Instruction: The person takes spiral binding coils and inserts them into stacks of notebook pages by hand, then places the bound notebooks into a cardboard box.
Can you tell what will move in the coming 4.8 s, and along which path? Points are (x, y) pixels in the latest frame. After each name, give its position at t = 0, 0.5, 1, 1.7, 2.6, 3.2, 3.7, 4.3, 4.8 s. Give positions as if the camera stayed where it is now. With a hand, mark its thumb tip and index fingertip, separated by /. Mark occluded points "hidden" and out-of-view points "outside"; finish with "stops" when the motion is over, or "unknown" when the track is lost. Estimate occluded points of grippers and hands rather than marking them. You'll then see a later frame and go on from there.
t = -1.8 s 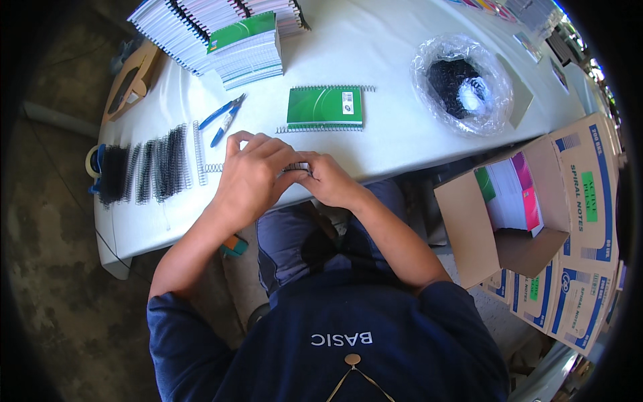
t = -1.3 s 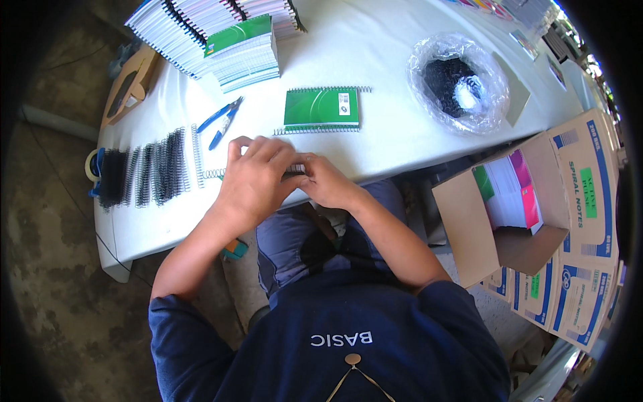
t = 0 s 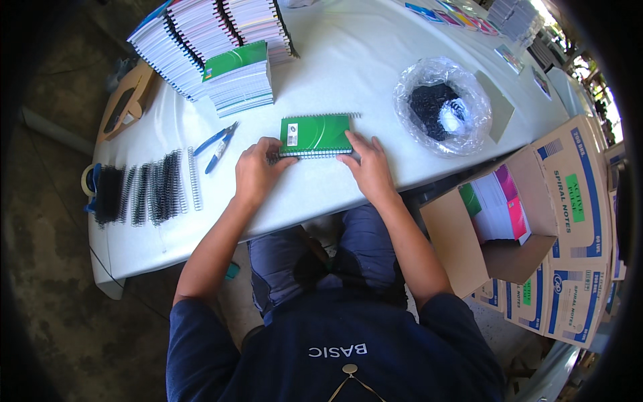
green notebook: (235, 59) (304, 103) (302, 173) (303, 176) (288, 197) (291, 223) (283, 221) (260, 198) (266, 198)
black spiral coil: (195, 179) (195, 179) (193, 158) (243, 183) (233, 175) (235, 206) (233, 197) (249, 191) (240, 196)
left hand: (294, 161)/(277, 143) (280, 126)/(289, 115) (199, 163)/(201, 159) (252, 166)/(254, 186) (294, 247)/(274, 196) (295, 272)/(273, 222) (299, 257)/(266, 205) (307, 248)/(270, 199) (282, 202)/(278, 184)
right hand: (339, 158)/(349, 130) (382, 142)/(362, 131) (315, 176)/(306, 161) (314, 179)/(302, 165) (300, 200)/(291, 184) (295, 217)/(277, 204) (284, 219)/(269, 197) (273, 216)/(269, 181) (271, 207)/(265, 193)

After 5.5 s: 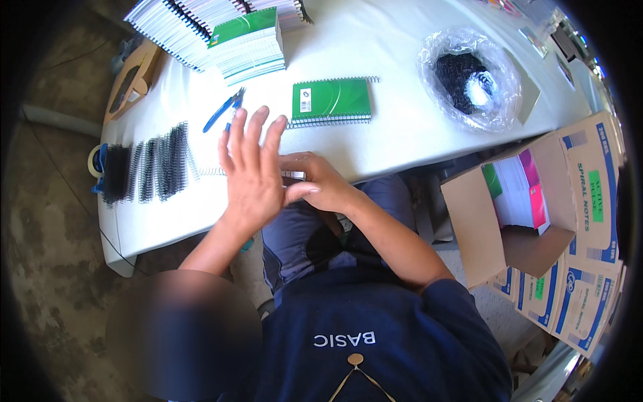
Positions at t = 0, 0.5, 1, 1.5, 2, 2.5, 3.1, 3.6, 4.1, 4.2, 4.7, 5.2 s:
green notebook: (288, 177) (286, 170) (332, 89) (341, 97) (329, 95) stops
green notebook: (243, 25) (243, 25) (243, 25) (243, 25) (326, 131) (299, 155) (301, 157) (297, 160) (287, 181) (288, 184) (286, 189) (287, 201)
black spiral coil: (251, 173) (255, 168) (348, 60) (343, 75) (333, 76) stops
black spiral coil: hidden (190, 159) (190, 159) (190, 159) (190, 159) (180, 133) (232, 166) (230, 159) (227, 168) (224, 163) (221, 164) (232, 188)
left hand: (315, 188)/(292, 137) (300, 178)/(300, 159) (294, 109)/(244, 72) (324, 84)/(323, 66) (297, 138)/(313, 119) (185, 139)/(188, 140) (238, 148)/(244, 171) (260, 165)/(249, 123) (292, 211)/(242, 168) (293, 214)/(243, 176) (294, 222)/(245, 170) (302, 216)/(238, 168)
right hand: (280, 182)/(271, 167) (287, 179)/(275, 167) (372, 92)/(364, 77) (383, 94)/(385, 76) (368, 106)/(338, 99) (309, 161)/(297, 145) (311, 160)/(298, 145) (308, 165)/(296, 149) (296, 184)/(284, 169) (298, 181)/(284, 166) (300, 190)/(281, 179) (299, 199)/(278, 171)

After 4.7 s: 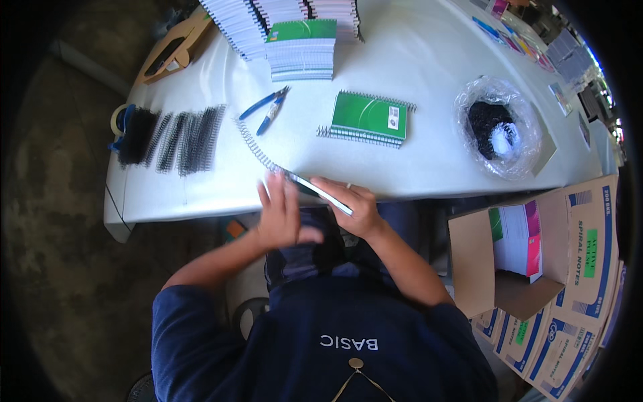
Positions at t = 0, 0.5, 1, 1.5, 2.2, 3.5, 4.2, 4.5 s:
green notebook: (315, 192) (315, 204) (323, 200) (324, 186) (326, 182) (375, 123) (390, 109) (390, 109)
green notebook: (302, 30) (302, 30) (302, 30) (302, 30) (302, 30) (302, 30) (304, 26) (341, 97)
black spiral coil: (259, 153) (268, 179) (275, 169) (279, 156) (301, 170) (369, 144) (381, 127) (381, 127)
left hand: (313, 224)/(279, 165) (325, 221)/(280, 161) (329, 244)/(306, 190) (340, 198)/(320, 166) (331, 190)/(339, 175) (341, 150)/(330, 121) (306, 43)/(301, 25) (318, 105)/(330, 96)
right hand: (327, 195)/(314, 181) (323, 204)/(314, 173) (314, 198)/(316, 163) (316, 193)/(305, 172) (319, 189)/(311, 170) (386, 153)/(403, 134) (406, 134)/(432, 117) (423, 139)/(388, 133)

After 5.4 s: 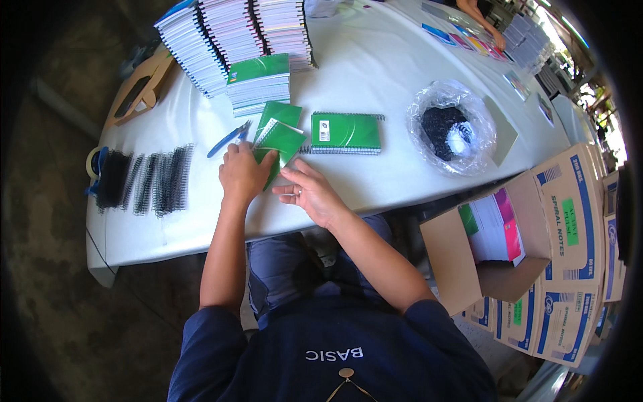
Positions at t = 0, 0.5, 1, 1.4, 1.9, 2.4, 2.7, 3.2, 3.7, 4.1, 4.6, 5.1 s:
green notebook: (275, 149) (249, 170) (288, 185) (286, 188) (294, 189) (292, 188) (292, 194) (286, 205) (289, 223) (295, 221) (271, 209) (291, 205)
black spiral coil: hidden hidden (185, 177) (180, 172) (222, 187) (233, 199) (223, 187) (233, 191) (235, 199) (257, 203) (256, 200) (266, 199)
left hand: (273, 153)/(248, 148) (243, 178)/(239, 173) (270, 194)/(264, 167) (185, 171)/(175, 168) (221, 183)/(228, 170) (242, 175)/(242, 206) (247, 181)/(242, 185) (289, 251)/(265, 203) (294, 256)/(261, 201) (303, 272)/(283, 217) (313, 256)/(286, 206) (304, 213)/(303, 201)
right hand: (286, 167)/(280, 164) (270, 170)/(273, 161) (299, 190)/(296, 177) (300, 193)/(287, 177) (306, 193)/(296, 182) (304, 193)/(295, 179) (304, 197)/(293, 184) (297, 211)/(288, 195) (298, 222)/(279, 209) (299, 220)/(288, 196) (284, 226)/(279, 192) (292, 211)/(293, 170)

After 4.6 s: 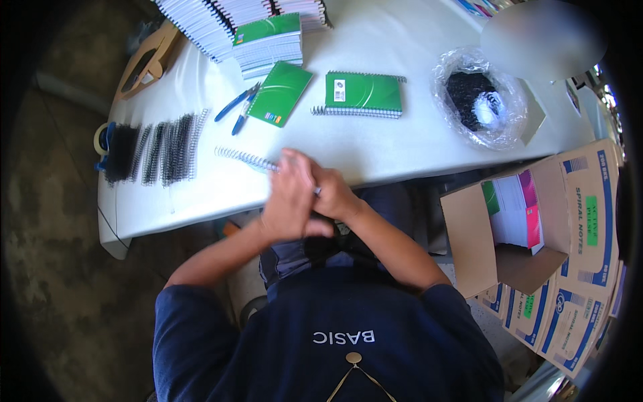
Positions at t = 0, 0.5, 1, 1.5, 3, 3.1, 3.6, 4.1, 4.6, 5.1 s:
green notebook: (281, 173) (303, 169) (304, 171) (331, 88) (362, 86) stops
green notebook: (280, 93) (280, 93) (280, 93) hidden (318, 138) (317, 140) (319, 139) (315, 141) (313, 152) (313, 184)
black spiral coil: (263, 163) (275, 162) (275, 163) (357, 64) (368, 70) stops
black spiral coil: hidden hidden hidden hidden (196, 144) (189, 135) (241, 140) (242, 139) (245, 136) (249, 158)
left hand: (325, 224)/(297, 169) (316, 178)/(315, 165) (315, 178)/(318, 164) (319, 102)/(282, 81) (261, 139)/(254, 119) (203, 133)/(191, 131) (238, 133)/(246, 134) (257, 127)/(257, 141) (298, 168)/(271, 114) (306, 206)/(251, 143)
right hand: (295, 191)/(289, 154) (305, 175)/(305, 131) (306, 174)/(305, 130) (366, 108)/(380, 80) (325, 143)/(317, 125) (324, 142)/(313, 128) (324, 142)/(314, 125) (322, 144)/(312, 130) (324, 158)/(315, 140) (315, 186)/(303, 171)

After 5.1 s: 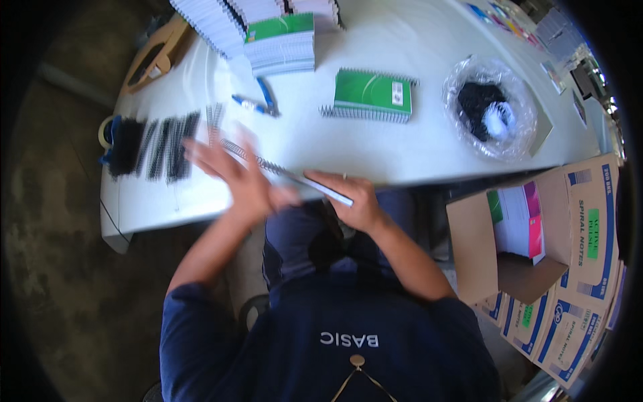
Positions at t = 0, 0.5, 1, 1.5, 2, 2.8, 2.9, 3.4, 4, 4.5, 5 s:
green notebook: (320, 188) (323, 185) (315, 197) (305, 171) (326, 168) (372, 78) (373, 83) (372, 90) (377, 90) (374, 88) (370, 88)
green notebook: (280, 26) (280, 26) (280, 26) (280, 26) (280, 26) (280, 26) (280, 26) (280, 26) (280, 26) (280, 26) (335, 136)
black spiral coil: (256, 161) (272, 158) (272, 171) (288, 161) (291, 158) (370, 94) (368, 101) (364, 109) (367, 110) (361, 110) (366, 106)
left hand: (313, 210)/(259, 145) (320, 239)/(301, 177) (317, 215)/(283, 154) (333, 227)/(331, 184) (332, 175)/(338, 159) (342, 83)/(329, 73) (345, 82)/(335, 85) (340, 79)/(336, 85) (352, 119)/(368, 60) (346, 99)/(348, 48) (307, 144)/(310, 122)
right hand: (322, 190)/(311, 175) (326, 192)/(311, 173) (306, 194)/(297, 173) (312, 177)/(309, 155) (318, 172)/(311, 153) (406, 95)/(412, 76) (401, 95)/(404, 82) (404, 90)/(408, 82) (401, 92)/(407, 80) (401, 90)/(417, 77) (359, 119)/(346, 106)

